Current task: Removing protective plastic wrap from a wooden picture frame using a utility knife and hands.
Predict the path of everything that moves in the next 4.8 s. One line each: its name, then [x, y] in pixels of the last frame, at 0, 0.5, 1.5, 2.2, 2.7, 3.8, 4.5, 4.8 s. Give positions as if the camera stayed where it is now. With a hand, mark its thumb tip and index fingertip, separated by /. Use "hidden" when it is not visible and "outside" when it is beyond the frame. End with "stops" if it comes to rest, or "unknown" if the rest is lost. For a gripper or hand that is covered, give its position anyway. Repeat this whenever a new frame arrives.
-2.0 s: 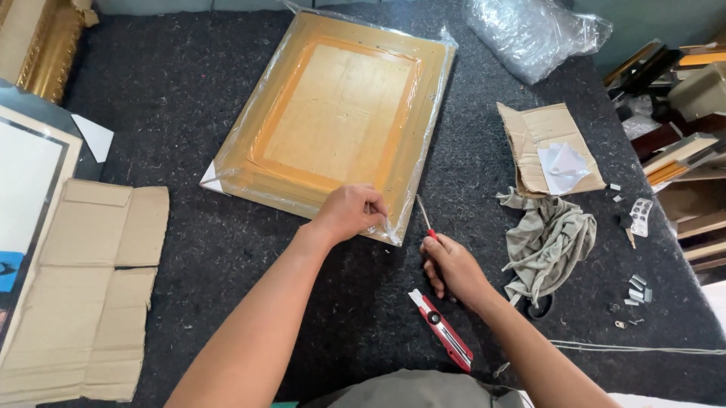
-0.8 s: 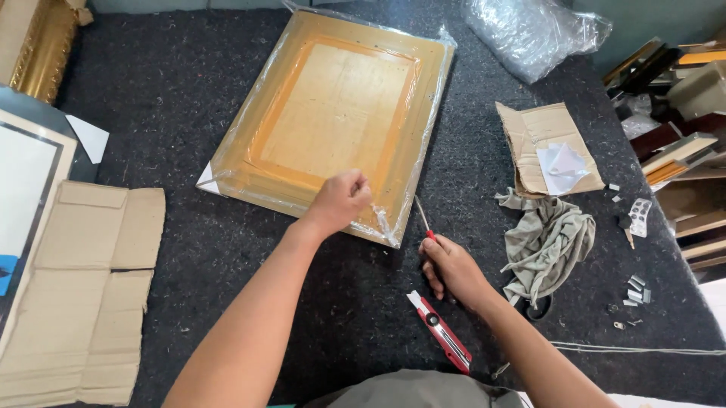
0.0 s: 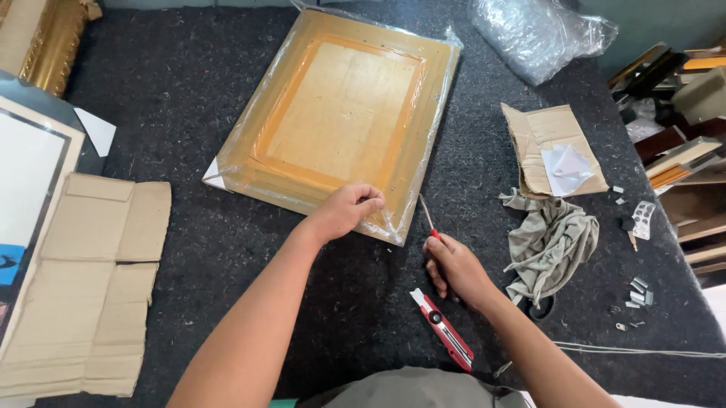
red and black screwdriver: [437, 237] [436, 238] [435, 238] [436, 238] [436, 237] [467, 239] stops
left hand: [380, 205]/[382, 208] [386, 222]/[378, 215] [382, 220]/[382, 217] [385, 207]/[380, 204] [382, 214]/[382, 212] [390, 215]/[385, 212] [388, 212]/[389, 206] [392, 218]/[388, 202]
right hand: [429, 240]/[422, 252] [428, 241]/[422, 253] [428, 240]/[421, 251] [428, 241]/[421, 252] [429, 239]/[422, 251] [468, 233]/[468, 231] [462, 185]/[458, 182] [461, 179]/[458, 178]

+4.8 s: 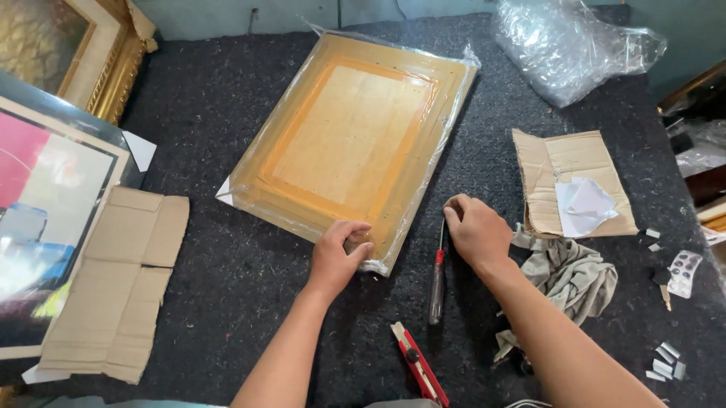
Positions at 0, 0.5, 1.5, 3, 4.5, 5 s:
plastic-wrapped wooden picture frame: [351, 142] [351, 142] [351, 142] [351, 142] [328, 168] [323, 168]
left hand: [372, 246]/[368, 230] [377, 234]/[373, 234] [380, 242]/[381, 243] [376, 246]/[375, 235] [364, 292]/[324, 231] [402, 276]/[369, 224]
right hand: [447, 211]/[447, 209] [385, 235]/[386, 231] [389, 247]/[396, 247] [532, 191]/[520, 213] [432, 277]/[439, 269] [417, 261]/[425, 277]

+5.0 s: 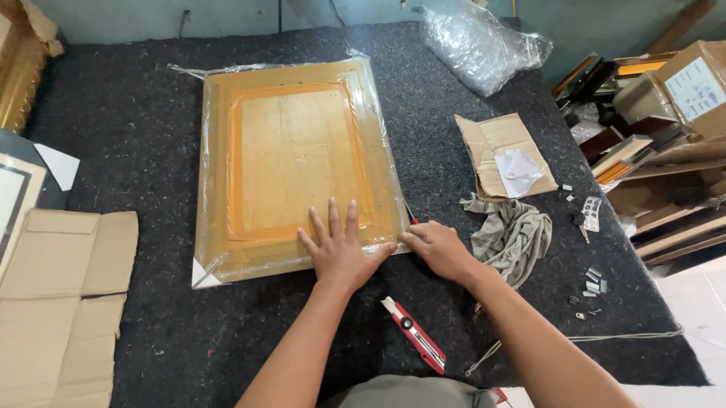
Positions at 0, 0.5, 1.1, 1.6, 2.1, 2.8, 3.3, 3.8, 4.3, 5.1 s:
red and black screwdriver: [414, 222] [414, 222] [414, 222] [414, 222] [414, 222] [414, 222] [414, 222] [414, 222] [414, 222] [456, 254]
left hand: [394, 245]/[353, 205] [401, 241]/[359, 200] [402, 244]/[360, 203] [403, 245]/[362, 203] [404, 239]/[361, 199] [403, 239]/[360, 200] [403, 239]/[360, 200] [390, 231]/[360, 199] [389, 234]/[360, 203] [397, 243]/[359, 204]
right hand: [402, 233]/[409, 247] [427, 237]/[438, 238] [430, 212]/[427, 201] [436, 197]/[437, 203] [537, 128]/[533, 137] [532, 127]/[523, 138] [522, 129]/[527, 136] [421, 202]/[417, 197] [420, 244]/[427, 240] [459, 262]/[455, 255]

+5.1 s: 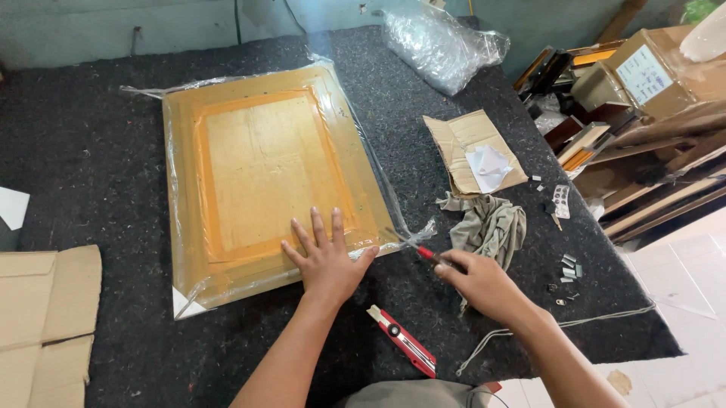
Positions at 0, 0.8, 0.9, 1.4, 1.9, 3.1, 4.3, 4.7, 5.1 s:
red and black screwdriver: [434, 257] [434, 259] [433, 258] [433, 258] [423, 269] [442, 246] [410, 276] stops
right hand: [439, 264]/[434, 256] [442, 267]/[429, 254] [442, 267]/[430, 253] [439, 266]/[430, 254] [423, 274]/[420, 269] [438, 260]/[444, 252] [388, 245]/[391, 240] [385, 247]/[389, 240] [387, 238]/[394, 238]

